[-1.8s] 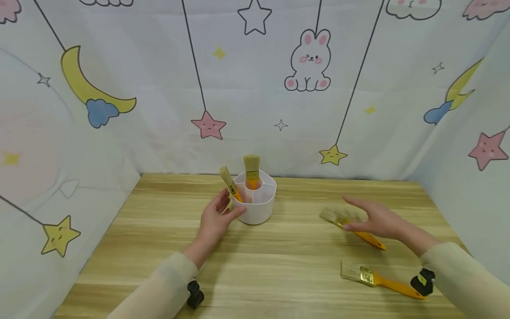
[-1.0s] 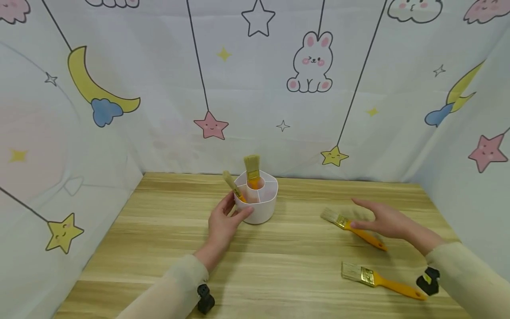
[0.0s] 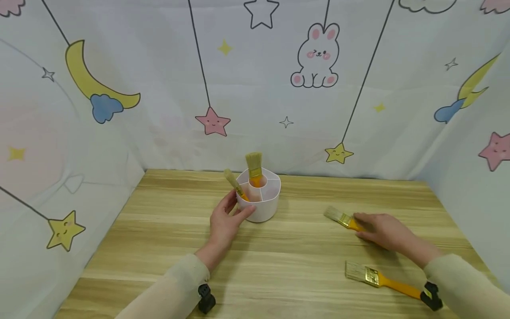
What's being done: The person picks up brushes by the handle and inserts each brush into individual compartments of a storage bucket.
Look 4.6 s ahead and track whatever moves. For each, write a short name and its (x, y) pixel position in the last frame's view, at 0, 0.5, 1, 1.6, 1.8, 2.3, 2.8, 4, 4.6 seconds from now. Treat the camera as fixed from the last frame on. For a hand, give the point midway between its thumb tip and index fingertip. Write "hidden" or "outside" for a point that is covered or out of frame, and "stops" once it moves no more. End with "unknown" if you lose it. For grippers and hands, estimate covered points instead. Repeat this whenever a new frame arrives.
orange-handled paintbrush: (355, 226) (355, 225) (354, 224) (333, 205) (321, 199) (293, 182) (279, 168) (275, 176) (272, 177)
right hand: (348, 224) (348, 224) (347, 223) (326, 204) (316, 198) (289, 182) (275, 168) (270, 179) (268, 179)

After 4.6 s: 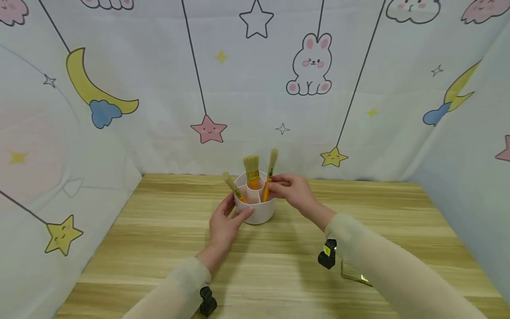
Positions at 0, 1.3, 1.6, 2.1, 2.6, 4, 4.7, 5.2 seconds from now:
orange-handled paintbrush: (269, 180) (277, 198) stops
right hand: (264, 182) (272, 186) (279, 185) (295, 196) (307, 204) (326, 220) (343, 236) (359, 252)

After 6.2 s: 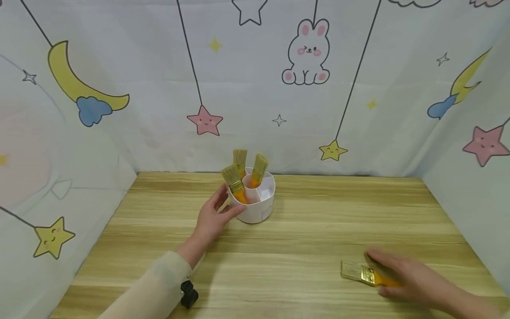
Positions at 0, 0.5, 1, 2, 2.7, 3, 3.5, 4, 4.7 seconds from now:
orange-handled paintbrush: (379, 278) (380, 275) (373, 266) (364, 256) (350, 248) (347, 249) (346, 249) (342, 247) (333, 237)
right hand: (364, 268) (366, 268) (361, 263) (354, 253) (343, 246) (339, 246) (337, 247) (334, 246) (327, 236)

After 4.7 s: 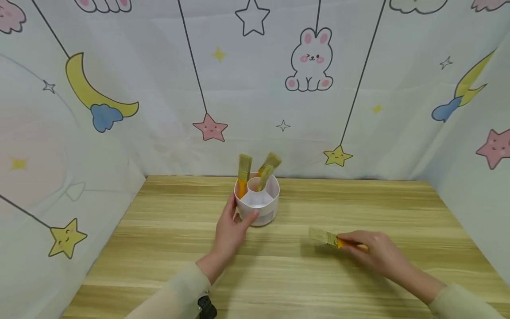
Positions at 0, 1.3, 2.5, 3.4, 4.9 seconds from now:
orange-handled paintbrush: (341, 243) (278, 184) (267, 169) (270, 180) hidden
right hand: (334, 242) (273, 180) (262, 166) (268, 179) unknown

